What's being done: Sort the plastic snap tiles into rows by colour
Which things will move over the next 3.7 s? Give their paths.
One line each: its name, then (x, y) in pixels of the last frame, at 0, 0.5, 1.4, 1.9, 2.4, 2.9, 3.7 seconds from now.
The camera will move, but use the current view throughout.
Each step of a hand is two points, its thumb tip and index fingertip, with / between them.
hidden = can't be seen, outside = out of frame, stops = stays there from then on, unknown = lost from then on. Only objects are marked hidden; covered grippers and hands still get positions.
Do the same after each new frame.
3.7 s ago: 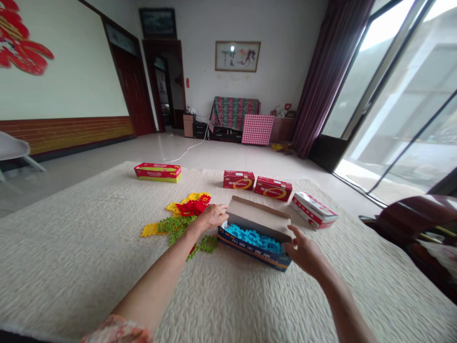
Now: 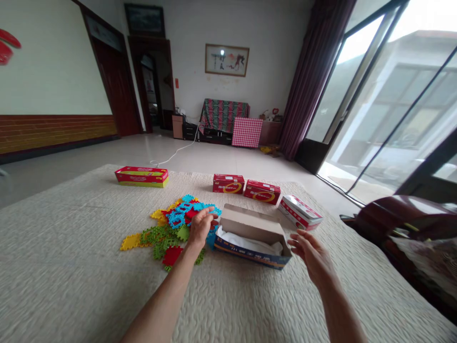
blue cardboard box: (252, 242) (255, 241) (255, 242) (256, 241) (256, 241) (254, 242) (249, 254)
left hand: (212, 214)/(214, 208) (225, 225)/(223, 211) (220, 219)/(228, 216) (228, 222)/(232, 220) (228, 221)/(232, 220) (226, 224)/(230, 219) (219, 248)/(223, 232)
right hand: (297, 234)/(296, 232) (286, 241)/(293, 226) (286, 242)/(288, 238) (285, 243)/(287, 240) (283, 242)/(286, 238) (283, 243)/(285, 238) (282, 257)/(283, 248)

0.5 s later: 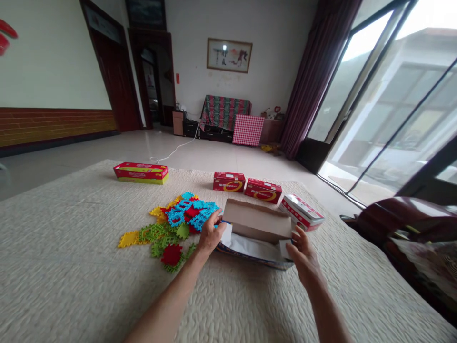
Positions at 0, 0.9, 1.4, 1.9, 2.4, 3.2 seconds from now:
blue cardboard box: (256, 240) (255, 242) (257, 241) (257, 241) (255, 242) (250, 254)
left hand: (225, 223)/(223, 210) (220, 218)/(228, 215) (229, 221)/(233, 219) (229, 220)/(233, 219) (226, 223)/(231, 218) (219, 247)/(224, 231)
right hand: (288, 241)/(294, 226) (287, 243)/(289, 239) (286, 244)/(288, 240) (284, 242)/(287, 238) (284, 243)/(287, 238) (283, 257)/(285, 249)

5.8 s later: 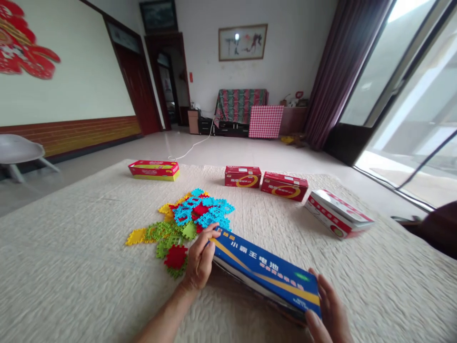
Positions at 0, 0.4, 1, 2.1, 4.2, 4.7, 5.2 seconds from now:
blue cardboard box: (264, 274) (263, 268) (272, 268) (197, 176) (181, 176) stops
red and lime green cardboard box: (154, 171) (154, 171) (154, 171) (154, 171) (149, 175) (219, 241) (250, 249)
left hand: (211, 242)/(220, 235) (211, 240)/(219, 233) (214, 240)/(223, 230) (172, 176)/(170, 171) (105, 186)/(102, 169) (167, 256)/(168, 225) (203, 270)/(205, 238)

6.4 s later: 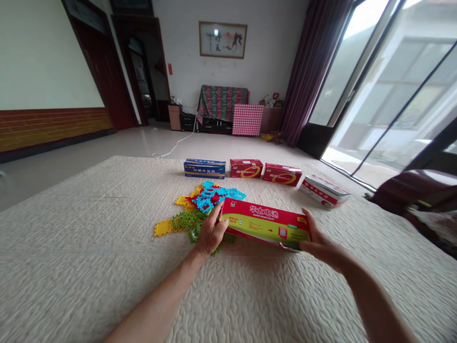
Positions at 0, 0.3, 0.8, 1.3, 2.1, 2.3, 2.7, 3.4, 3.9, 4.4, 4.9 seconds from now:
red and lime green cardboard box: (265, 225) (266, 225) (266, 225) (272, 226) (280, 241) (280, 242) (279, 240) (275, 244) (273, 247) (225, 192) (219, 175)
bunch of purple snap tiles: hidden hidden hidden (268, 231) (273, 248) (275, 248) (271, 245) (270, 246) (270, 247) (223, 197) (213, 195)
left hand: (225, 219)/(225, 201) (226, 219)/(225, 201) (225, 219)/(224, 202) (228, 223)/(228, 204) (230, 225)/(235, 213) (231, 227)/(237, 215) (237, 203)/(235, 194) (236, 209)/(233, 205) (228, 221)/(235, 211) (187, 192)/(190, 173) (183, 183)/(185, 164)
right hand: (300, 241)/(302, 209) (302, 241)/(295, 210) (302, 237)/(296, 212) (321, 209)/(313, 212) (331, 206)/(315, 217) (329, 208)/(315, 216) (320, 214)/(306, 211) (306, 230)/(310, 233) (321, 252)/(309, 233) (261, 201)/(263, 183) (246, 187)/(249, 174)

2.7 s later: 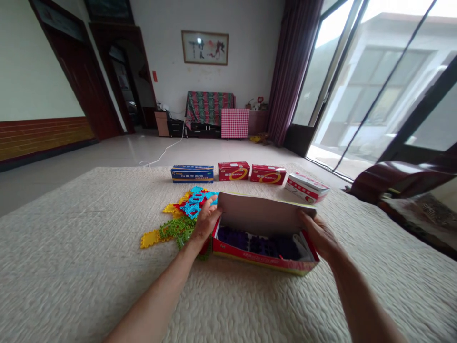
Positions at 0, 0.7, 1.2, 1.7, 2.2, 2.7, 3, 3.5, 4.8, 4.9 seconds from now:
red and lime green cardboard box: (264, 238) (262, 243) (260, 246) (211, 196) (205, 179) (198, 169) (196, 168) (197, 163) (269, 228) (270, 228)
bunch of purple snap tiles: (258, 244) (258, 246) (258, 246) (209, 201) (201, 200) (191, 210) stops
left hand: (222, 206)/(221, 197) (223, 212)/(221, 209) (215, 225)/(223, 214) (173, 200)/(175, 179) (170, 191)/(170, 171) (168, 176)/(162, 161) (166, 175)/(161, 161) (167, 165)/(162, 150) (222, 213)/(227, 208) (222, 212)/(227, 208)
right hand: (299, 210)/(288, 208) (290, 226)/(293, 228) (304, 245)/(293, 229) (246, 202)/(247, 185) (232, 189)/(235, 177) (226, 183)/(227, 172) (224, 180)/(225, 169) (225, 171)/(225, 158) (305, 225)/(302, 217) (305, 224)/(303, 217)

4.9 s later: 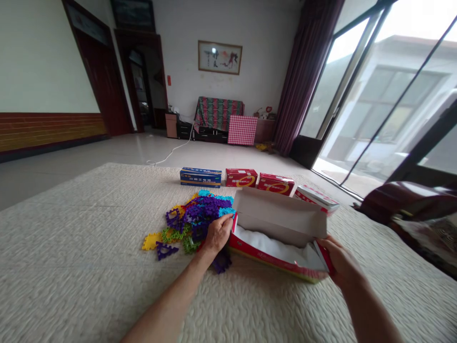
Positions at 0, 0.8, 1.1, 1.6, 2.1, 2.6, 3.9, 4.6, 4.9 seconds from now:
red and lime green cardboard box: (278, 240) (273, 240) (272, 240) (272, 243) (272, 245) (269, 244) (269, 245) (237, 205) (167, 184)
left hand: (231, 219)/(235, 215) (229, 215)/(230, 209) (226, 212)/(230, 213) (231, 213)/(231, 209) (231, 214)/(232, 211) (228, 214)/(233, 211) (237, 230)/(238, 221) (201, 209)/(192, 182) (142, 190)/(137, 181)
right hand: (316, 240)/(314, 232) (313, 233)/(305, 230) (311, 233)/(307, 226) (310, 239)/(307, 233) (326, 237)/(301, 228) (310, 245)/(301, 230) (307, 254)/(298, 241) (272, 208)/(275, 194) (190, 186)/(197, 175)

